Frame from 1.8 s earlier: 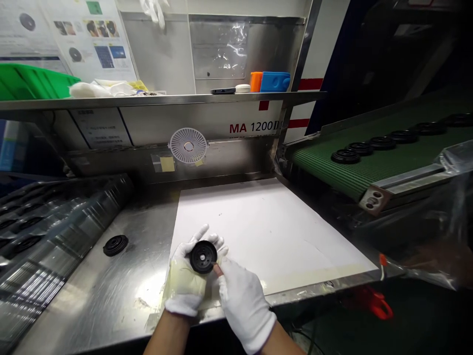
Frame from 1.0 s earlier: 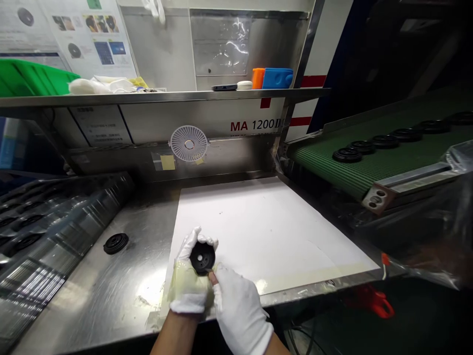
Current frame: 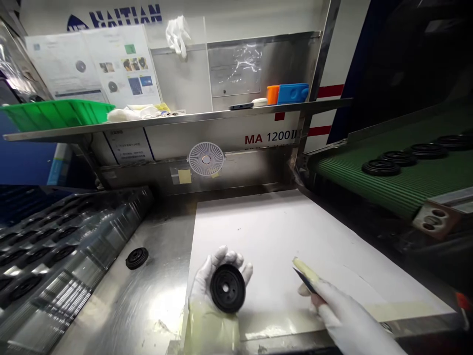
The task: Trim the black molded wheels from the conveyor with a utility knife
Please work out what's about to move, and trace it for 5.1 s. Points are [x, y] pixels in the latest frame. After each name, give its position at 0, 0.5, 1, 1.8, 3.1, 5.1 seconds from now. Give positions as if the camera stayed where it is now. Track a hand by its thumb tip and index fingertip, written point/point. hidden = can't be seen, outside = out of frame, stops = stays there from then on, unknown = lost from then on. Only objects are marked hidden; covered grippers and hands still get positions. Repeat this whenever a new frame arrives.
black molded wheel: [227, 288] [232, 307] [236, 304] [241, 335] [249, 333] hidden
utility knife: [310, 286] [371, 328] [339, 346] [293, 310] [306, 303] [460, 271]
left hand: [211, 256]/[223, 251] [218, 268]/[227, 258] [218, 285]/[224, 265] [223, 296]/[253, 332] [230, 304]/[256, 303] unknown
right hand: [313, 303]/[299, 291] [323, 311]/[312, 286] [280, 319]/[275, 311] [249, 313]/[259, 345] [271, 300]/[272, 310] [380, 237]/[353, 233]

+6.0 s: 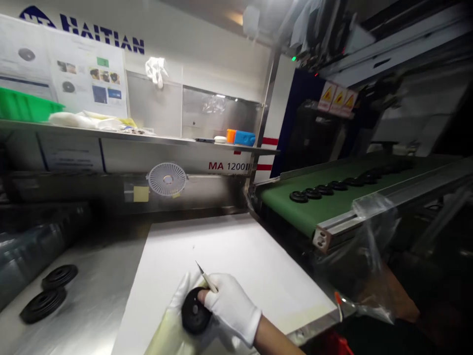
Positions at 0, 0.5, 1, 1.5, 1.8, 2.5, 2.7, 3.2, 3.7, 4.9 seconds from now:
black molded wheel: [196, 311] [170, 329] [171, 318] [170, 318] [170, 314] [136, 311] [123, 300] [137, 296] [165, 307] [105, 315]
utility knife: [206, 278] [194, 316] [183, 330] [188, 319] [178, 330] [156, 311] [135, 313] [155, 304] [176, 323] [133, 322]
left hand: [196, 280]/[203, 274] [173, 293]/[177, 286] [175, 294]/[171, 278] [172, 286]/[171, 281] [168, 289]/[170, 276] [137, 283]/[147, 270] [126, 270]/[126, 267] [142, 265]/[142, 263] [164, 278]/[169, 267] [109, 286]/[124, 268]
right hand: [205, 288]/[202, 291] [200, 318]/[198, 330] [187, 333]/[187, 349] [191, 325]/[190, 337] [185, 330]/[183, 339] [160, 317]/[155, 324] [139, 315]/[135, 329] [159, 308]/[156, 323] [184, 323]/[180, 337] [136, 325]/[132, 340]

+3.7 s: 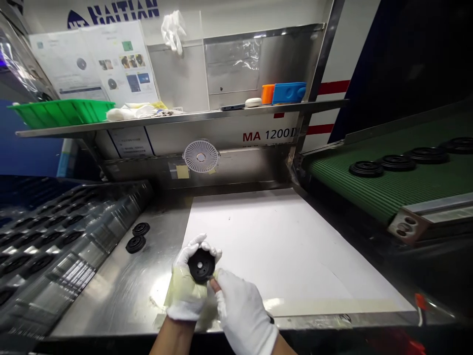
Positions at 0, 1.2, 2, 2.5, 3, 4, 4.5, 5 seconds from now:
black molded wheel: [201, 265] [180, 261] [197, 270] [202, 278] [204, 281] hidden hidden [127, 253]
black molded wheel: [366, 169] [366, 169] [366, 169] [366, 169] [366, 169] [366, 169] [284, 227] [221, 271]
utility knife: [211, 278] [180, 270] hidden hidden [235, 285] [272, 225] [323, 158] [231, 247]
left hand: [199, 244]/[202, 236] [161, 244]/[170, 233] [176, 241]/[188, 236] [195, 246]/[199, 243] [197, 247]/[202, 241] unknown
right hand: [217, 280]/[215, 288] [182, 273]/[181, 281] unknown

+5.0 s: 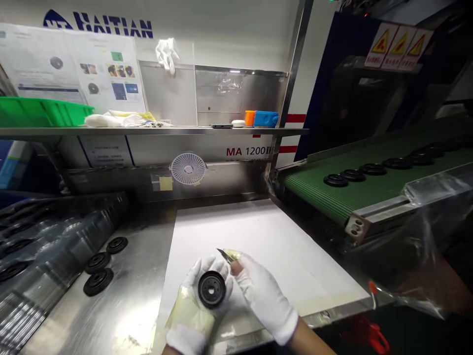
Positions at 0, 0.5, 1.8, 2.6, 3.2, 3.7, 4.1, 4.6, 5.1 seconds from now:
black molded wheel: [211, 289] [204, 295] [202, 288] stops
utility knife: [228, 258] [220, 290] [215, 292] [215, 292] [217, 291] [217, 294] [211, 300] [210, 303] [206, 309]
left hand: [207, 262]/[212, 256] [205, 269]/[203, 258] [202, 261]/[202, 258] [202, 267]/[198, 260] [198, 264]/[203, 256] [201, 269]/[209, 257] [200, 267]/[202, 254] [205, 273]/[200, 258] [197, 266]/[198, 262]
right hand: [231, 268]/[227, 267] [223, 293]/[223, 299] [219, 295]/[218, 300] [218, 295]/[219, 306] [221, 297]/[218, 302] [221, 299]/[217, 301] [216, 303]/[213, 312] [216, 306]/[213, 318] [213, 313]/[209, 326]

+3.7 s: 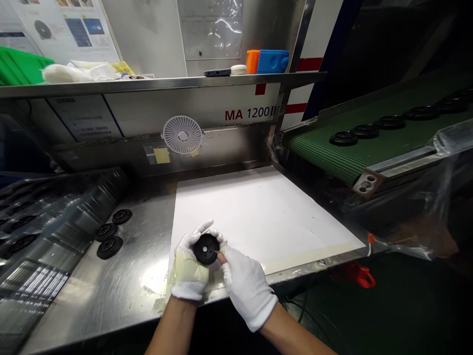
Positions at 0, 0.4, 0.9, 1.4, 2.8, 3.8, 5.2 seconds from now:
black molded wheel: [206, 248] [206, 246] [207, 248] [205, 248] hidden [114, 260] [114, 260]
black molded wheel: [344, 138] [344, 138] [344, 138] [344, 138] [317, 146] [207, 255] [206, 247]
utility knife: [220, 252] [215, 257] [213, 260] [209, 265] hidden [227, 253] [215, 259]
left hand: [202, 232]/[210, 221] [201, 230]/[203, 219] [206, 235]/[201, 222] [198, 229]/[199, 226] [161, 254]/[158, 239] [207, 235]/[208, 227] [202, 231]/[203, 219]
right hand: [224, 256]/[220, 257] [219, 259]/[217, 267] [219, 262]/[217, 271] [216, 267]/[213, 277] [318, 135]/[322, 143] [231, 254]/[229, 262] [220, 259]/[221, 269]

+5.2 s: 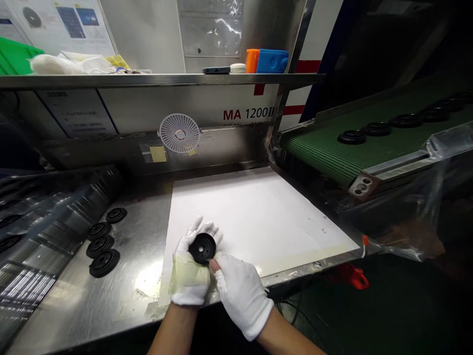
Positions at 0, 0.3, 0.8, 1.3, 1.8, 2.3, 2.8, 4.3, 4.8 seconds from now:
black molded wheel: [202, 248] [202, 250] [204, 252] [204, 251] [203, 247] [203, 248] [205, 249] [207, 275] [190, 283]
utility knife: [211, 260] [217, 255] [221, 253] [211, 270] [210, 260] [209, 263] [211, 264] [327, 244] [252, 236]
left hand: [198, 232]/[199, 220] [198, 228]/[200, 225] [200, 233]/[203, 223] [201, 228]/[201, 226] [197, 228]/[195, 225] [197, 231]/[195, 225] [197, 231]/[197, 224] [194, 262]/[203, 236] [192, 255]/[210, 267]
right hand: [216, 261]/[217, 271] [222, 257]/[221, 264] [224, 256]/[222, 263] [220, 268]/[219, 277] [216, 262]/[216, 274] [215, 265]/[214, 275] [217, 266]/[215, 277] [290, 233]/[281, 221] [219, 254]/[222, 253]

